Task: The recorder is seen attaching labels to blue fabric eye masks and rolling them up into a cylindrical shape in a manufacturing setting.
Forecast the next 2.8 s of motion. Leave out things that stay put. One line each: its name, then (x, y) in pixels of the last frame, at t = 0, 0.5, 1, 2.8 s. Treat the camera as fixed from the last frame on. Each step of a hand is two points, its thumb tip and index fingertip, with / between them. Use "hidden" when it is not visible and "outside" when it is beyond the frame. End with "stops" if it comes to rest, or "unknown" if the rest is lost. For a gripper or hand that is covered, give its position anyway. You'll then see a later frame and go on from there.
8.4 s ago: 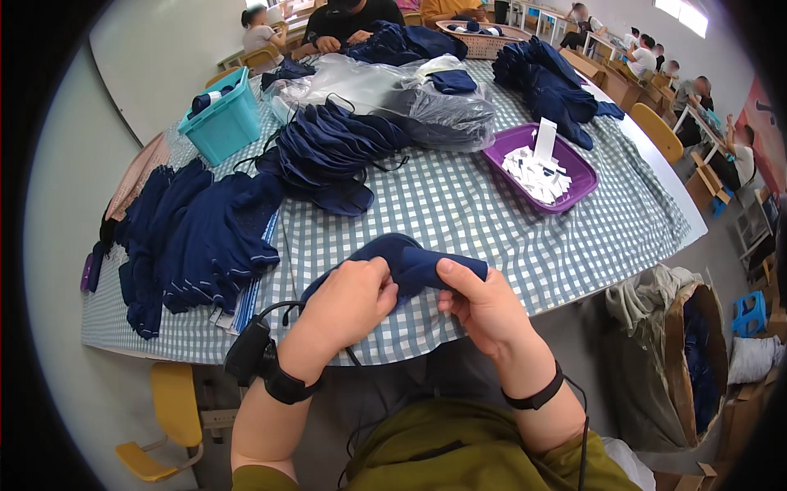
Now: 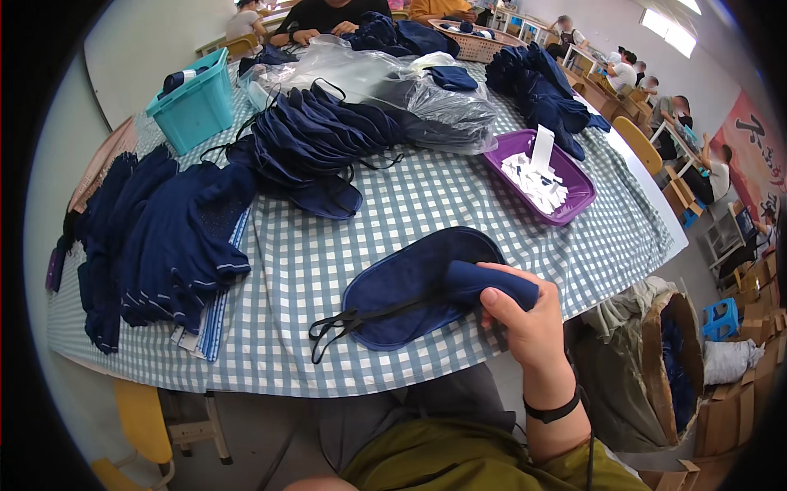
navy eye mask with black straps: (412, 288) (413, 289) (414, 289) (412, 304)
right hand: (479, 291)/(475, 269) (483, 287)/(476, 269) (487, 289)/(477, 269) (494, 276)/(475, 266)

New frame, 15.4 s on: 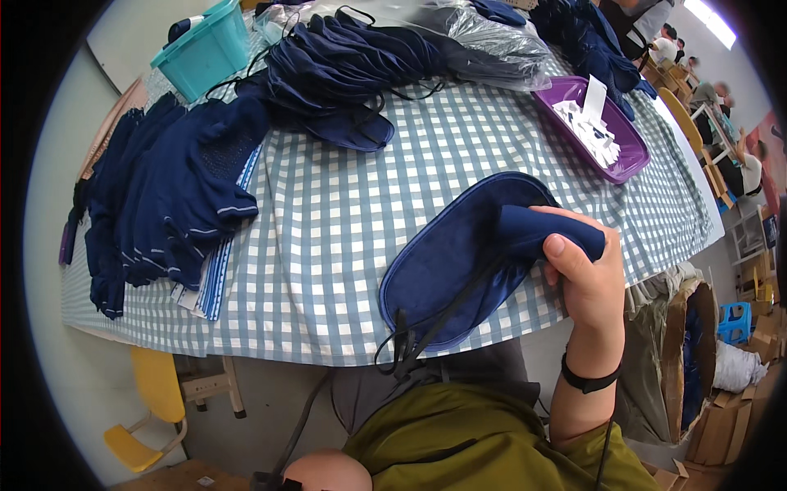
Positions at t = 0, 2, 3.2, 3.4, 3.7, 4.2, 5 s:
navy eye mask with black straps: (461, 261) (466, 259) (476, 284) (481, 273) (479, 262) (467, 255) (481, 236)
rolled navy fabric: (548, 232) (556, 233) (554, 233) (559, 217) (543, 206) (527, 201) (477, 313)
right hand: (545, 237)/(530, 219) (554, 235)/(536, 217) (557, 228)/(531, 224) (559, 212)/(536, 208) (538, 206)/(527, 196) (514, 208)/(515, 189) (445, 356)/(471, 282)

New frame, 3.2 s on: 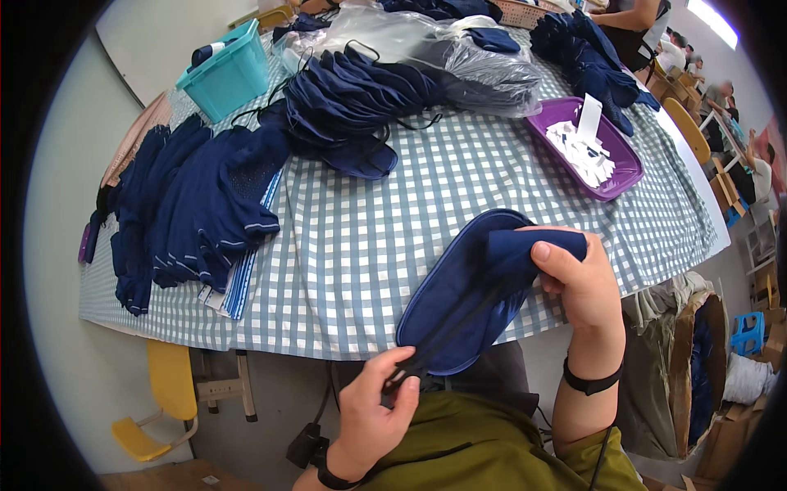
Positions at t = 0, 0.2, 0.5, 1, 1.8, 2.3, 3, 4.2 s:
navy eye mask with black straps: (465, 295) (469, 285) (468, 275) (459, 269) (474, 253) (475, 252) (453, 244) (467, 245)
rolled navy fabric: (536, 249) (539, 234) (527, 225) (512, 221) (464, 320) (468, 314) (479, 299) (454, 309)
left hand: (413, 376)/(405, 348) (418, 373)/(419, 346) (427, 363)/(429, 336) (436, 359)/(430, 338) (443, 361)/(437, 343) (453, 362)/(445, 345) (448, 364)/(451, 337) (445, 370)/(433, 336)
right hand: (535, 245)/(518, 242) (536, 230)/(521, 227) (519, 225)/(515, 216) (498, 228)/(503, 210) (436, 357)/(460, 293) (458, 344)/(469, 290) (458, 328)/(497, 274) (452, 335)/(452, 283)

